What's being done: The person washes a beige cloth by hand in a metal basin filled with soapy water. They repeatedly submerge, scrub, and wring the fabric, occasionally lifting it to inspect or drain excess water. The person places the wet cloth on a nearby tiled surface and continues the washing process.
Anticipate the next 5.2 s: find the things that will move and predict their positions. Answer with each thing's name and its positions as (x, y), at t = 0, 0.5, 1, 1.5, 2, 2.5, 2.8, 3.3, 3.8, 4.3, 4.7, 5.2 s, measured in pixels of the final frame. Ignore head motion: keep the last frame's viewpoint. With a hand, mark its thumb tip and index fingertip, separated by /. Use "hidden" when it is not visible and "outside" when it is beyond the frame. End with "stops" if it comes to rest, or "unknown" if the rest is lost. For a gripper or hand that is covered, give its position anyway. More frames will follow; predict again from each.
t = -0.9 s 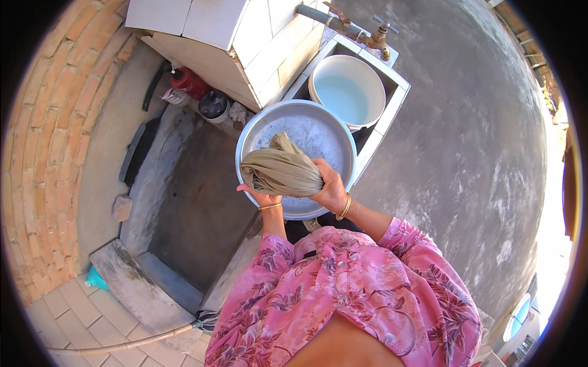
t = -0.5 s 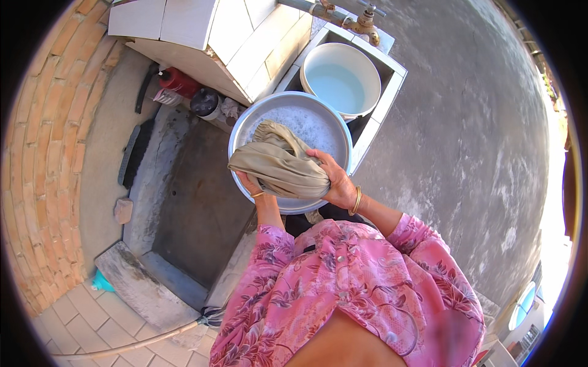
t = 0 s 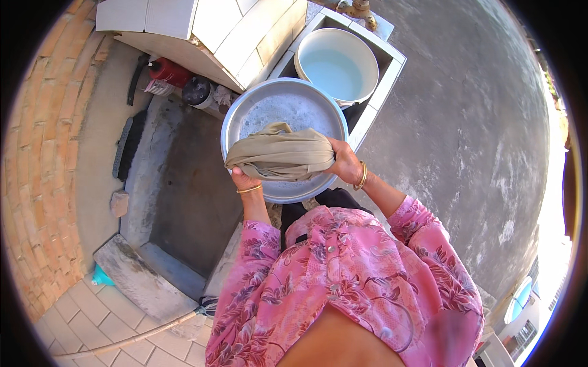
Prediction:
beige cloth: (279, 153) (273, 153) (277, 144) (272, 142) (273, 144) (275, 141) (272, 146) (279, 158) (283, 158) (278, 165) (274, 173) (215, 135)
left hand: (232, 173)/(243, 144) (235, 158)/(236, 135) (246, 134)/(246, 124) (231, 136)/(257, 123) (257, 130)/(280, 131) (272, 108)/(287, 116) (281, 120)/(289, 126) (290, 141)/(292, 143) (292, 144)/(291, 146) (284, 151)/(283, 151) (279, 160)/(278, 157) (201, 111)/(211, 105)
right hand: (316, 170)/(310, 144) (329, 155)/(305, 140) (316, 132)/(308, 131) (292, 139)/(292, 122) (268, 194)/(261, 185) (268, 202)/(264, 193) (268, 204)/(265, 196) (276, 205)/(274, 202) (274, 208)/(272, 206) (268, 213)/(265, 211) (265, 219)/(261, 216) (235, 192)/(226, 184)

